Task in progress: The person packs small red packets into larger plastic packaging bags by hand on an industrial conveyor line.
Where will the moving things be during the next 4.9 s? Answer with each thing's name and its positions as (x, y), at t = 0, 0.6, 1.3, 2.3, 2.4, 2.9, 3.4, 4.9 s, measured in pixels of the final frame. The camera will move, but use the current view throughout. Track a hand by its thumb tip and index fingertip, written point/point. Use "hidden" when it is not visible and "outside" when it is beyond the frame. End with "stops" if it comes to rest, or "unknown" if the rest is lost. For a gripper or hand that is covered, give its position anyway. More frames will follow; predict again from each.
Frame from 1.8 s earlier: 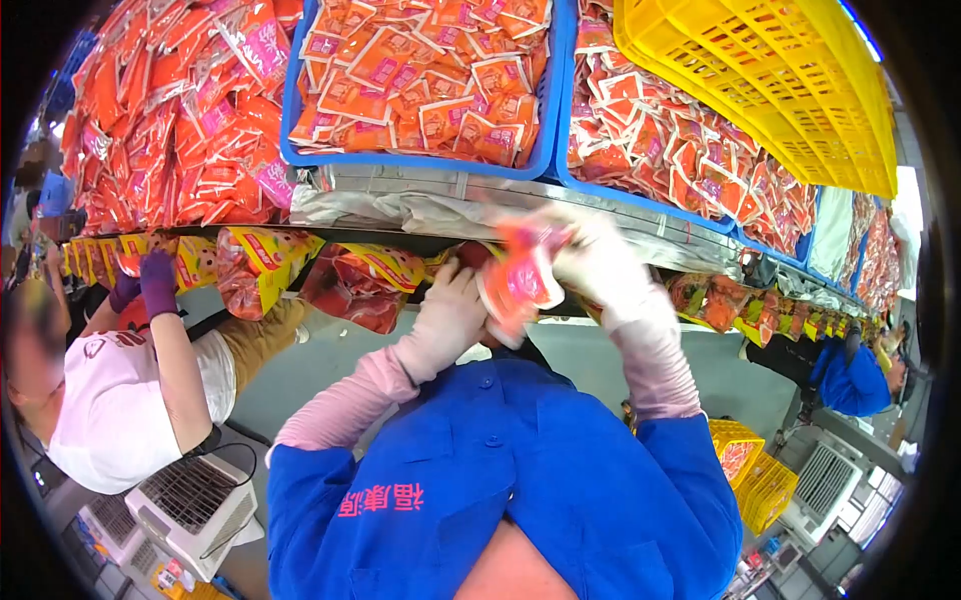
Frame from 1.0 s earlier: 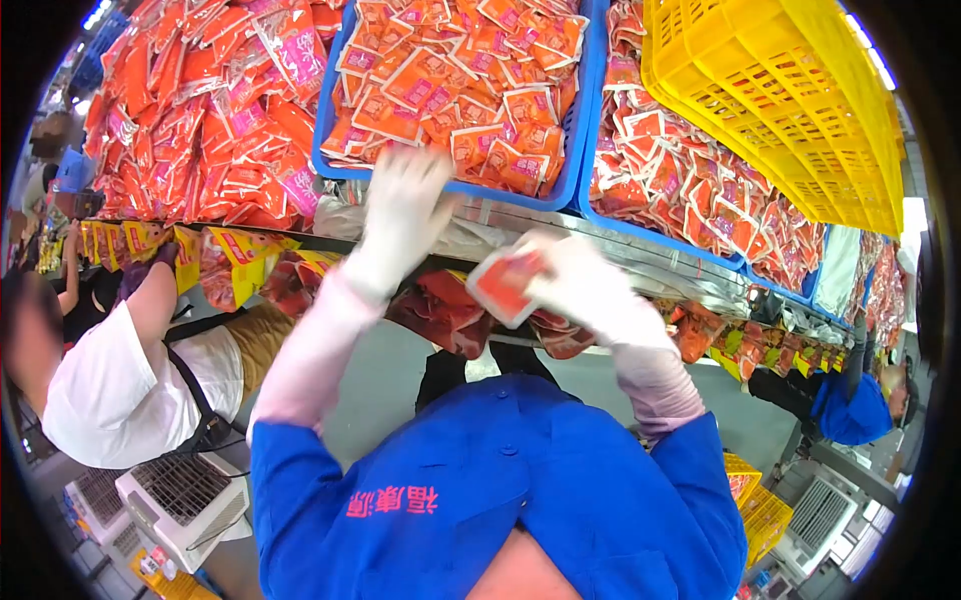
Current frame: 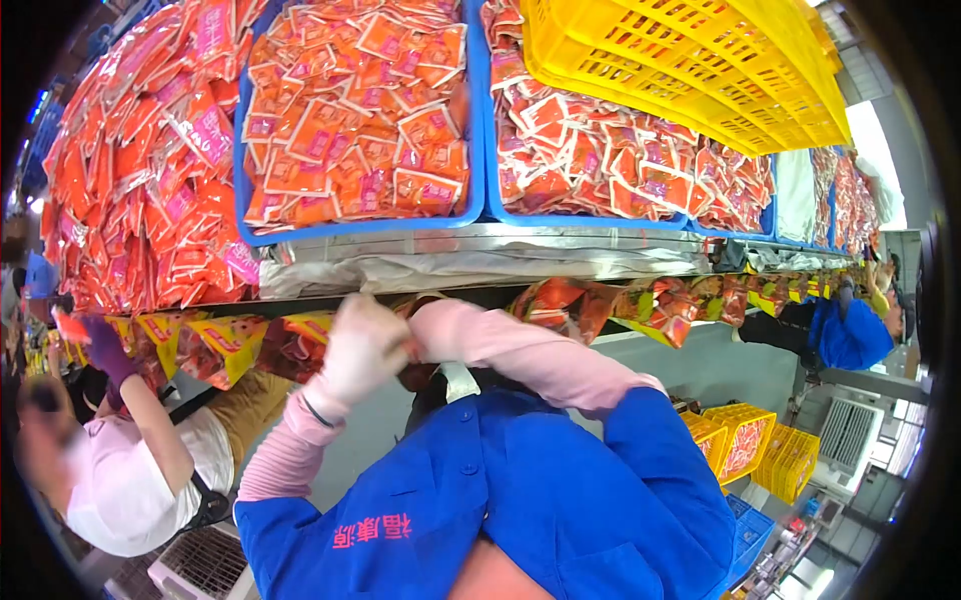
red packet with white border: hidden hidden hidden (514, 295) (481, 332) hidden hidden hidden
yellow and red packaging bag: (420, 322) (376, 325) (296, 327) (296, 327) (296, 327) hidden hidden hidden
yellow and red packaging bag: hidden (532, 306) (444, 309) (345, 330) (345, 330) (345, 330) (345, 330) hidden
yellow and red packaging bag: hidden hidden (564, 313) (498, 329) (487, 344) (439, 338) (400, 316) hidden
left hand: (404, 339)/(400, 335) (473, 290)/(486, 275) (418, 360)/(418, 356) (467, 340)/(474, 330) (464, 346)/(468, 334) (411, 345)/(406, 335) (488, 321)/(476, 321) (430, 193)/(438, 175)
right hand: (430, 344)/(431, 336) (549, 173)/(553, 169) (440, 347)/(443, 342) (534, 292)/(510, 269) (493, 329)/(481, 312) (438, 340)/(440, 338) (505, 186)/(508, 172) (534, 179)/(522, 154)

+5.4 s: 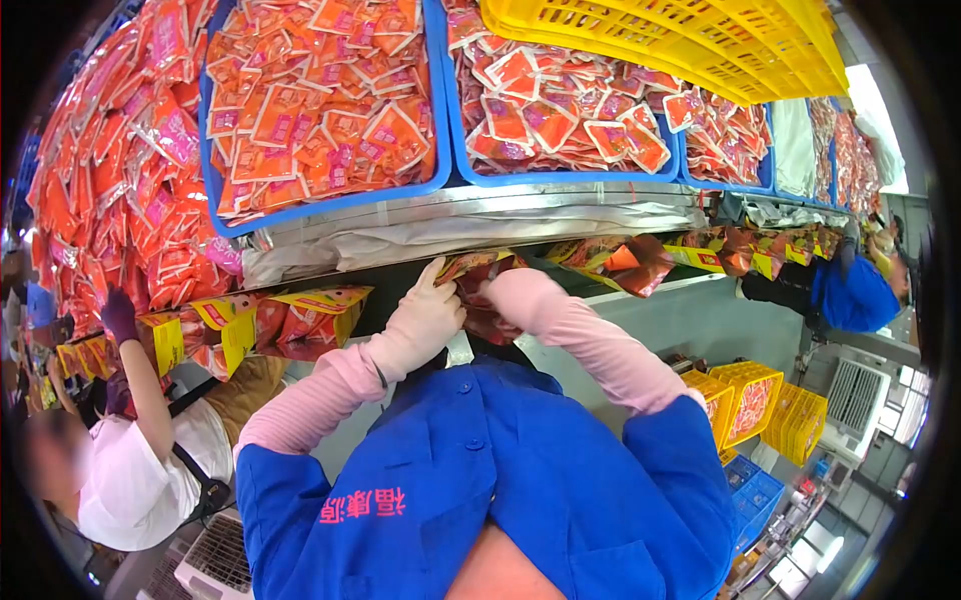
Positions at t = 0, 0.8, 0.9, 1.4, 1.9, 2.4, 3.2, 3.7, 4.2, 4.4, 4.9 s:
red packet with white border: hidden hidden (548, 129) (559, 184) hidden hidden hidden hidden hidden hidden hidden
red packet with white border: hidden hidden hidden hidden hidden hidden hidden hidden (630, 214) (586, 276) hidden
yellow and red packaging bag: (483, 292) (433, 296) (433, 296) (433, 296) hidden hidden hidden hidden hidden hidden hidden
yellow and red packaging bag: hidden (548, 271) (548, 271) (510, 284) (463, 311) (428, 302) (428, 302) hidden hidden hidden hidden
yellow and red packaging bag: hidden hidden hidden hidden hidden hidden (540, 292) (530, 241) stops
yellow and red packaging bag: hidden hidden hidden hidden hidden hidden hidden (594, 271) (590, 268) (569, 283) (555, 286)
left hand: (452, 322)/(452, 317) (389, 151)/(381, 140) (386, 158)/(386, 146) (482, 312)/(484, 291) (439, 277)/(436, 266) (386, 147)/(381, 140) (490, 310)/(488, 304) (370, 144)/(362, 139) (595, 297)/(612, 291) (546, 311)/(551, 296) (509, 284)/(512, 269)
right hand: (499, 307)/(492, 297) (511, 129)/(514, 115) (549, 129)/(548, 111) (571, 203)/(567, 200) (475, 284)/(470, 278) (503, 215)/(501, 209) (498, 298)/(497, 295) (511, 150)/(505, 132) (643, 212)/(638, 205) (601, 275)/(607, 270) (566, 173)/(562, 156)

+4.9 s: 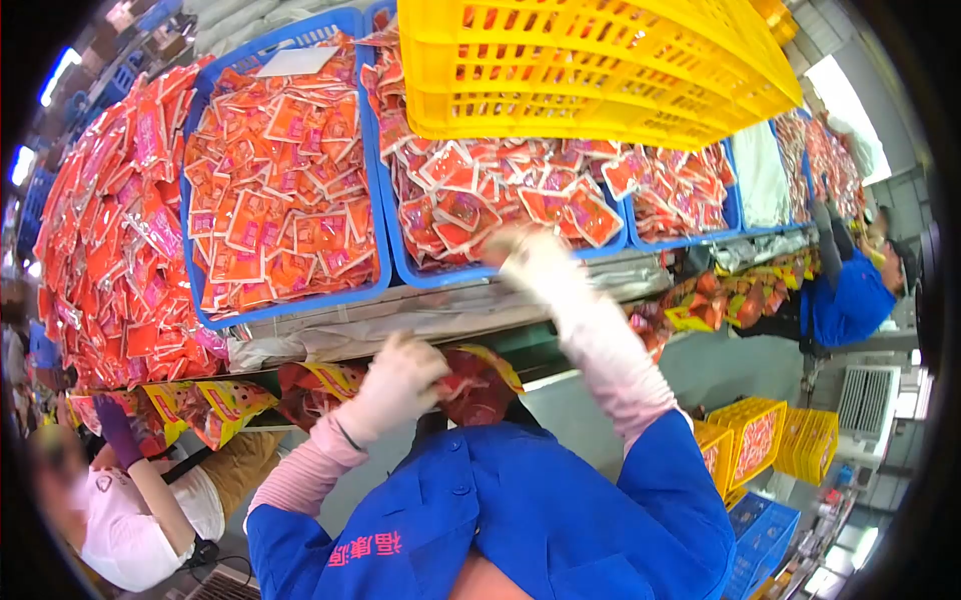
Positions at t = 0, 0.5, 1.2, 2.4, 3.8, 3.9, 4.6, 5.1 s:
yellow plastic crate: (593, 67) (586, 32) (596, 32) (585, 105) stops
red packet with white border: hidden hidden hidden hidden (497, 296) (422, 346) hidden hidden
yellow and red packaging bag: (478, 384) (455, 346) (455, 346) hidden hidden hidden hidden hidden
yellow and red packaging bag: hidden hidden hidden hidden (437, 371) (433, 396) (297, 401) (297, 401)
left hand: (440, 382)/(440, 369) (467, 50)/(418, 15) (463, 25)/outside (323, 323)/(328, 310) (396, 386)/(403, 374) (413, 397)/(416, 387) (350, 259)/(341, 255) (384, 394)/(393, 384)
right hand: (490, 271)/(487, 254) (484, 154)/(500, 123) (468, 219)/(466, 198) (454, 236)/(445, 218) (486, 336)/(481, 318) (440, 374)/(433, 358) (416, 225)/(404, 208) (441, 309)/(425, 289)

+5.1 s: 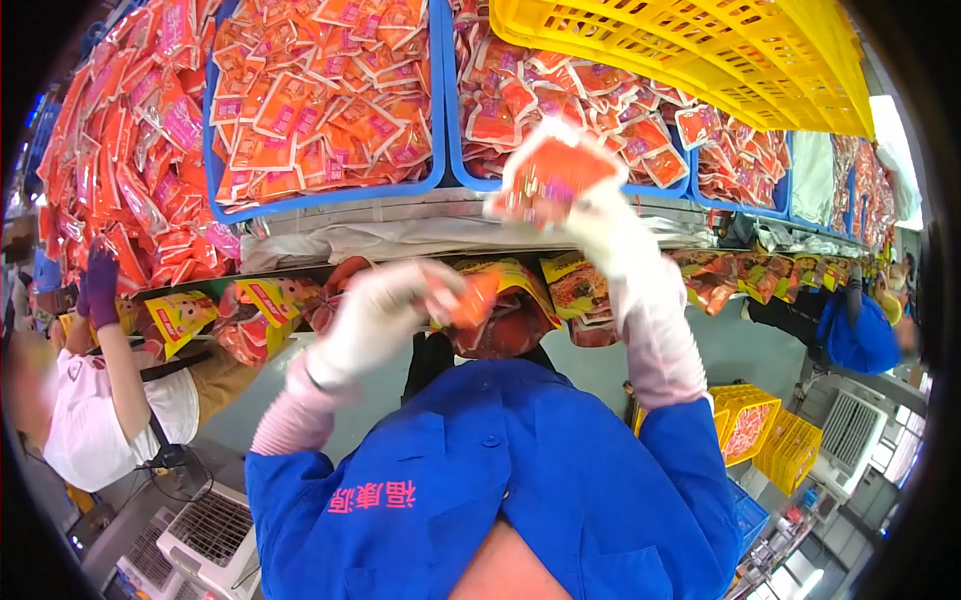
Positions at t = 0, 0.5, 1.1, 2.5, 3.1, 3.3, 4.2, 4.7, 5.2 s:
red packet with white border: hidden hidden hidden (540, 100) (462, 296) hidden hidden hidden hidden
yellow and red packaging bag: (503, 312) (445, 289) (396, 315) hidden hidden hidden hidden hidden hidden
yellow and red packaging bag: hidden hidden hidden (521, 291) (454, 307) (456, 281) (388, 307) (388, 307) hidden
yellow and red packaging bag: hidden hidden hidden hidden hidden (549, 300) (549, 300) (473, 282) (425, 304)
left hand: (432, 300)/(448, 288) (418, 343)/(418, 340) (373, 142)/(367, 134) (364, 157)/(359, 144) (440, 334)/(442, 319) (416, 337)/(417, 333) (433, 222)/(447, 212) (448, 337)/(444, 335) (382, 135)/(366, 130)
right hand: (526, 206)/(510, 180) (453, 330)/(452, 318) (502, 115)/(508, 110) (515, 145)/(520, 129) (487, 304)/(480, 293) (446, 328)/(444, 313) (560, 168)/(546, 142) (456, 310)/(458, 303) (513, 130)/(515, 108)

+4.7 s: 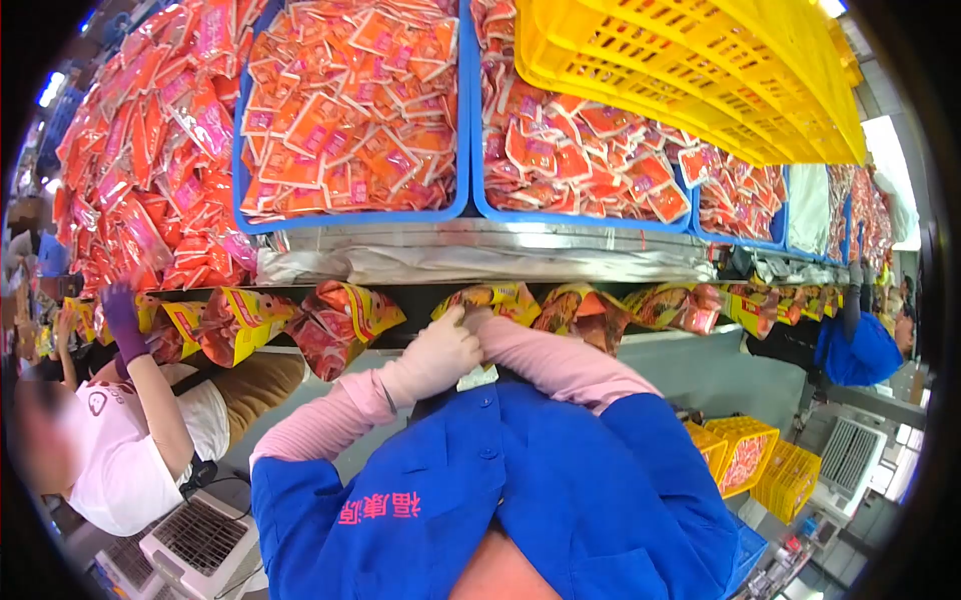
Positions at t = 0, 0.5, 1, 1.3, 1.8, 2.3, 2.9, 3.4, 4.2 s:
red packet with white border: hidden (524, 147) (490, 314) hidden hidden hidden hidden hidden hidden
small orange packet: hidden hidden hidden hidden (261, 193) (507, 351) hidden hidden hidden
yellow and red packaging bag: (488, 307) (438, 328) (438, 328) hidden hidden hidden hidden hidden hidden
yellow and red packaging bag: (583, 315) (583, 315) (500, 345) (456, 312) (394, 311) (394, 311) (394, 311) hidden hidden
yellow and red packaging bag: hidden hidden hidden (535, 308) (535, 308) (535, 308) (465, 306) (413, 324) (413, 324)
yellow and red packaging bag: hidden hidden hidden hidden hidden hidden hidden (566, 316) (521, 328)
left hand: (463, 357)/(459, 356) (406, 163)/(391, 158) (485, 363)/(491, 353) (440, 366)/(437, 366) (300, 180)/(290, 174) (473, 335)/(487, 323) (443, 355)/(440, 355) (373, 166)/(370, 156) (505, 363)/(509, 340)
right hand: (469, 334)/(471, 329) (529, 166)/(532, 145) (506, 333)/(497, 319) (466, 351)/(473, 349) (508, 167)/(509, 143) (555, 203)/(545, 187) (469, 340)/(470, 338) (504, 178)/(503, 161) (577, 248)/(566, 234)

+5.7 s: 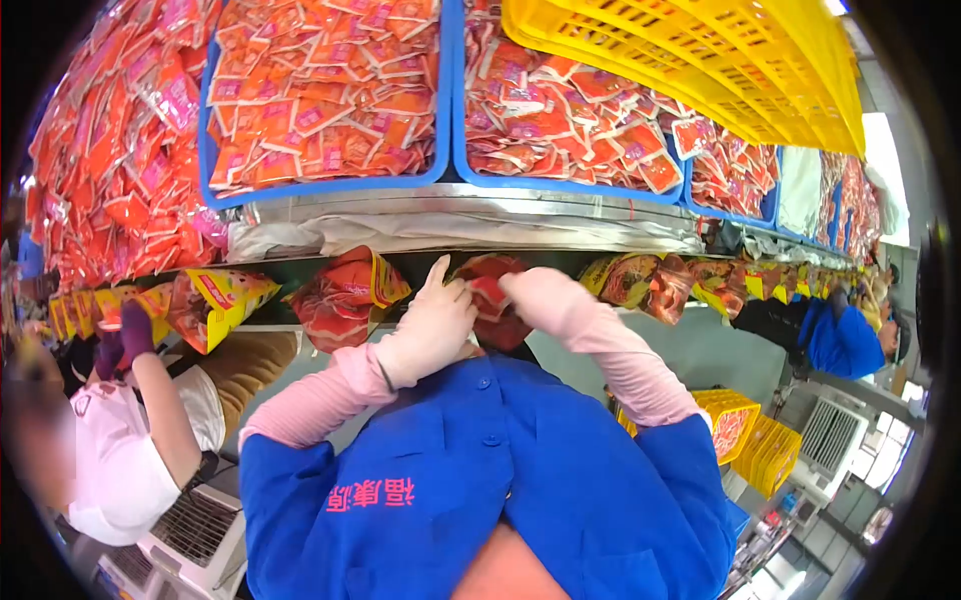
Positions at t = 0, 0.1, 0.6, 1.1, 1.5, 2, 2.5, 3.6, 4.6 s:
small orange packet: hidden hidden hidden (381, 129) (461, 272) hidden hidden hidden hidden
red packet with white border: hidden hidden hidden (515, 103) (532, 223) hidden hidden hidden hidden
yellow and red packaging bag: (493, 300) (481, 281) (403, 294) (403, 294) (403, 294) (403, 294) (403, 294) hidden hidden
yellow and red packaging bag: hidden hidden (580, 280) (580, 280) (580, 280) (459, 280) (399, 296) (323, 307) hidden
yellow and red packaging bag: hidden hidden hidden hidden hidden hidden (567, 291) (475, 304) (401, 303)
left hand: (464, 318)/(468, 308) (453, 324)/(451, 321) (300, 123)/(290, 106) (352, 135)/(345, 127) (472, 243)/(470, 231) (455, 328)/(454, 325) (392, 345)/(390, 342) (449, 340)/(449, 325) (378, 176)/(389, 168)
right hand: (510, 305)/(506, 293) (472, 308)/(472, 299) (551, 138)/(558, 114) (511, 112)/(512, 103) (520, 243)/(508, 209) (444, 278)/(448, 270) (399, 293)/(402, 289) (501, 307)/(485, 297) (537, 112)/(546, 90)

